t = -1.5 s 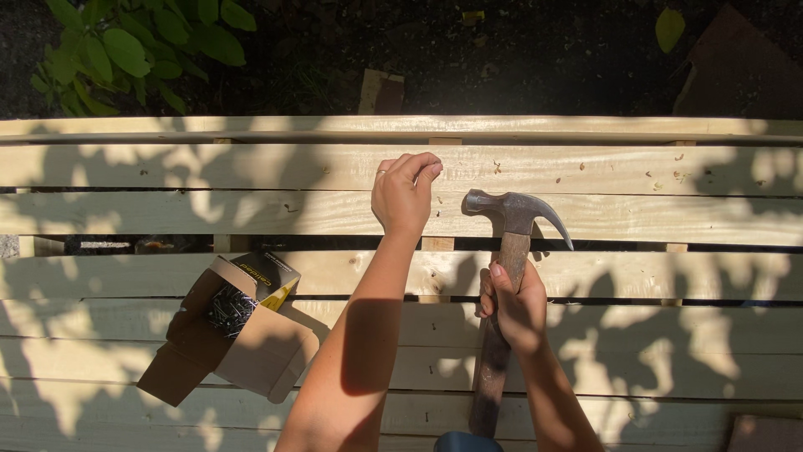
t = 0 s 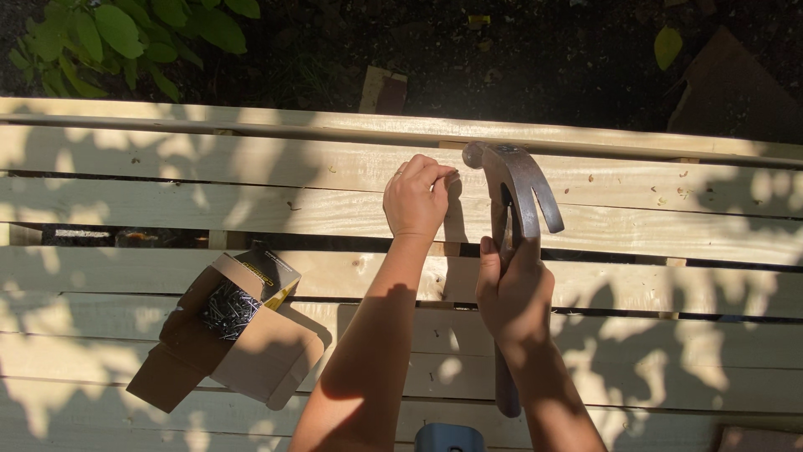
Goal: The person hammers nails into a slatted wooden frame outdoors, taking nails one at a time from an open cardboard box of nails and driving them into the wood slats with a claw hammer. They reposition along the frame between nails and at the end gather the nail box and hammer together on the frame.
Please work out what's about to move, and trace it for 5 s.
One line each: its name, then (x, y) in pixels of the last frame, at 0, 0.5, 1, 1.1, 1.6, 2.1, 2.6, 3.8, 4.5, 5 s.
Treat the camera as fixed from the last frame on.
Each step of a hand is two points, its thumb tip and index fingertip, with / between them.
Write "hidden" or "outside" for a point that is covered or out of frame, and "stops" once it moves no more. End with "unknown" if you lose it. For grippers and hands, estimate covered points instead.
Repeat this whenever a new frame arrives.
claw hammer with wooden handle: (517, 251) (527, 232) (490, 253) (496, 246) (492, 244) (512, 290) (498, 291) (501, 306) (508, 295) (524, 277)
left hand: (443, 176)/(449, 177) (427, 169)/(425, 142) (426, 172)/(426, 152) (427, 173)/(425, 153) (427, 166)/(426, 152) (422, 174)/(433, 133) (421, 188)/(413, 154) (417, 184)/(405, 169) (382, 190)/(387, 182) (377, 218)/(381, 199)
right hand: (487, 243)/(506, 241) (498, 240)/(516, 226) (474, 235)/(494, 232) (475, 231)/(491, 225) (473, 226)/(490, 234) (499, 298)/(523, 287) (482, 292)/(508, 282) (503, 340)/(503, 272) (484, 327)/(501, 279) (499, 308)/(533, 262)

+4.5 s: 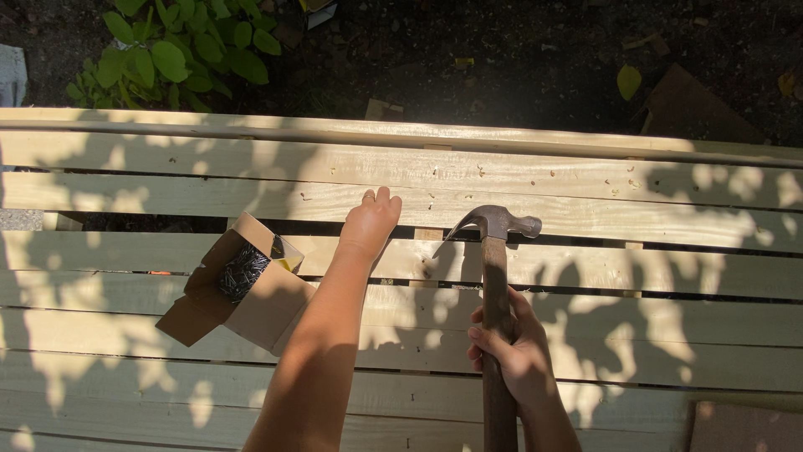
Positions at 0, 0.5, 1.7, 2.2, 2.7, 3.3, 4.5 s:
claw hammer with wooden handle: (496, 301) (511, 286) (482, 235) (424, 270) (423, 278) (421, 279) (429, 281)
open cardboard box of nails: (243, 286) (243, 286) (243, 286) (243, 286) (243, 286) (254, 254) (272, 308)
left hand: (382, 212)/(387, 205) (377, 238)/(381, 220) (414, 255)/(408, 227) (367, 285)/(371, 268) (306, 254)/(298, 265) (297, 247)/(306, 239) (354, 322)/(323, 298)
right hand: (474, 331)/(490, 288) (489, 314)/(519, 273) (466, 248)/(490, 221) (410, 293)/(434, 283) (407, 294)/(431, 280) (404, 288)/(432, 264) (415, 319)/(446, 290)

